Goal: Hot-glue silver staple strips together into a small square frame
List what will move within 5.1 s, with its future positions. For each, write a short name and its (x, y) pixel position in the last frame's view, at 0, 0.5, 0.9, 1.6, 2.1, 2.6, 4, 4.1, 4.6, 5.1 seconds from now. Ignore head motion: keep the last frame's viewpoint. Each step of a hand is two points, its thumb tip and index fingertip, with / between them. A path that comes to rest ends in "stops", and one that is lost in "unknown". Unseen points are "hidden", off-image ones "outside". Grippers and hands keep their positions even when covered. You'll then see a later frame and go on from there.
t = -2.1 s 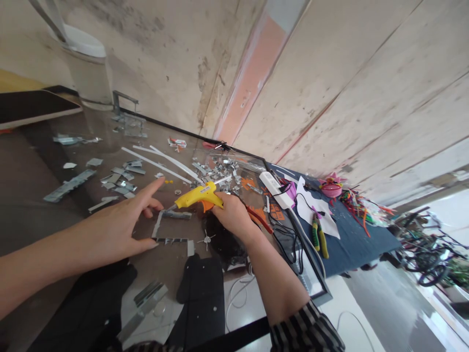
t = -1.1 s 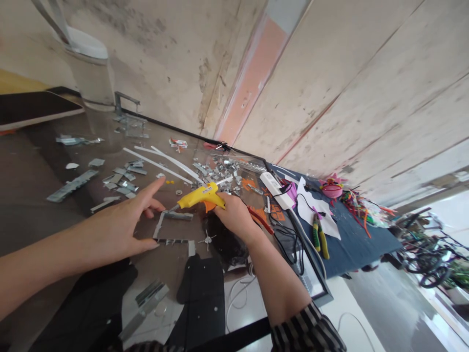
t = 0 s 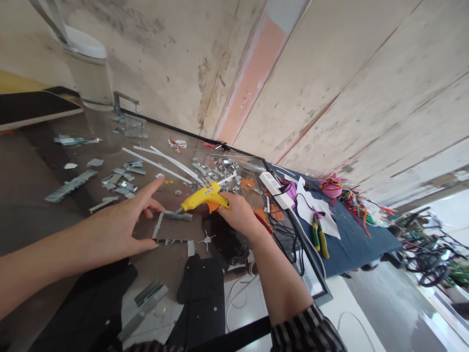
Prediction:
yellow hot glue gun: (205, 197) (201, 197) (199, 196) (199, 195) (201, 196) (199, 196) (198, 196) (198, 195) (201, 195) (195, 202)
left hand: (154, 234)/(158, 178) (152, 239)/(159, 177) (152, 236)/(158, 177) (152, 236)/(154, 176) (153, 234)/(152, 177) stops

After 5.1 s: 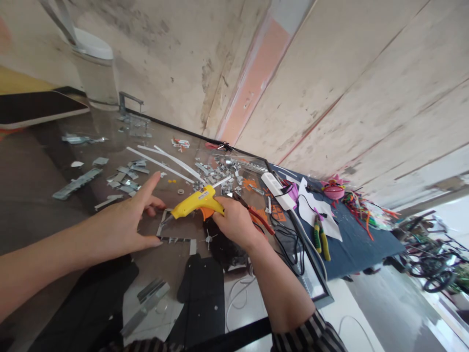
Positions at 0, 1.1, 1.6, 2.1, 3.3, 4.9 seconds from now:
yellow hot glue gun: (197, 201) (195, 200) (194, 200) (193, 199) (208, 194) (204, 195)
right hand: (218, 213)/(212, 211) (216, 212)/(210, 206) (215, 212)/(209, 203) (215, 209)/(209, 199) (226, 207)/(221, 203) (221, 208)/(217, 205)

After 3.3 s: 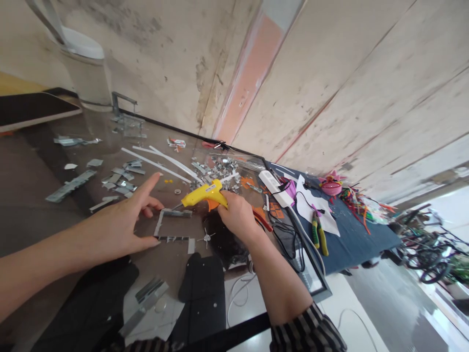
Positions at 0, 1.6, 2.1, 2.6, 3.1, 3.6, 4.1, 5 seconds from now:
yellow hot glue gun: (205, 193) (201, 195) (216, 194) (213, 196) (211, 191) (204, 195) (230, 180) (247, 195)
silver staple frame: (169, 224) (170, 224) (170, 224) (170, 223) (170, 223) (169, 223) (170, 223) (170, 205)
right hand: (223, 206)/(218, 202) (219, 207)/(215, 203) (231, 206)/(226, 203) (229, 207)/(224, 202) (227, 205)/(221, 201) (221, 206)/(215, 200) (240, 194)/(236, 194) (257, 209)/(253, 205)

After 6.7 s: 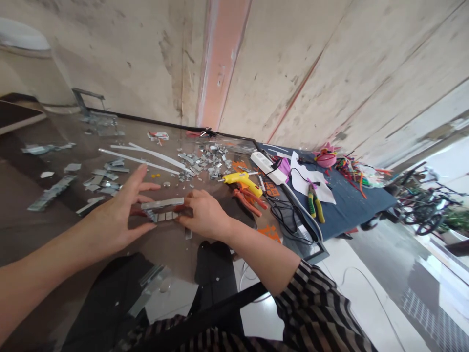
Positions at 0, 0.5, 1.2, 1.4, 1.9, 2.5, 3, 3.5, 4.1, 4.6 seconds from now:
wide silver staple strip: (147, 293) (147, 293) (147, 293) (147, 293) (147, 293) (147, 293) (145, 295) (145, 295) (136, 299) (144, 301)
left hand: (154, 218)/(142, 169) (153, 219)/(156, 179) (148, 218)/(155, 186) (149, 218)/(157, 188) (149, 219)/(157, 191) (150, 220)/(158, 191) (156, 225)/(157, 190) (156, 218)/(161, 193) (157, 218)/(163, 196) (158, 217)/(164, 197)
right hand: (176, 217)/(175, 210) (182, 219)/(182, 209) (209, 220)/(201, 216) (211, 220)/(205, 219) (216, 216)/(212, 217) (155, 299)/(167, 280) (167, 279)/(170, 274) (160, 291)/(171, 277) (155, 298)/(166, 287) (169, 282)/(167, 279)

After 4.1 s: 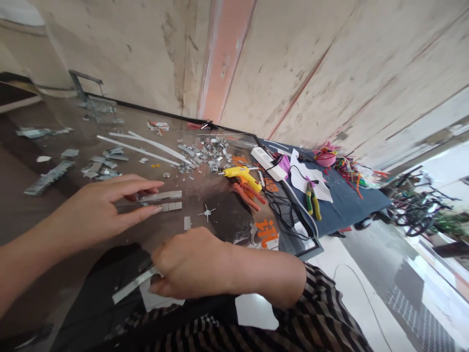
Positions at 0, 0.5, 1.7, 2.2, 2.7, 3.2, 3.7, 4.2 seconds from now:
wide silver staple strip: (134, 285) (142, 287) (161, 234) (136, 254) (126, 258) stops
left hand: (156, 207)/(163, 186) (157, 205)/(163, 186) (161, 241)/(161, 217) (138, 238)/(143, 232) (120, 204)/(117, 210) (164, 176)/(165, 169) (170, 175)/(167, 174) (182, 169)/(185, 168)
right hand: (153, 285)/(163, 274) (167, 269)/(164, 266) (161, 228)/(160, 226) (163, 241)/(159, 233) (199, 203)/(190, 202) (201, 186)/(194, 185) (196, 182)/(191, 182) (180, 164)/(187, 166)

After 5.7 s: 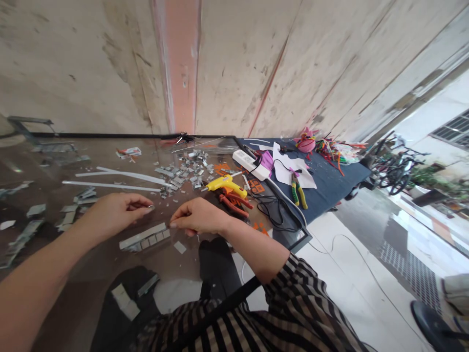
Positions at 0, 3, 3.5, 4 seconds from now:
tiny blue bead: hidden hidden (188, 220) (180, 231)
right hand: (170, 226)/(172, 228) (206, 227)/(202, 230) (193, 222)/(195, 225) (185, 235)/(187, 236)

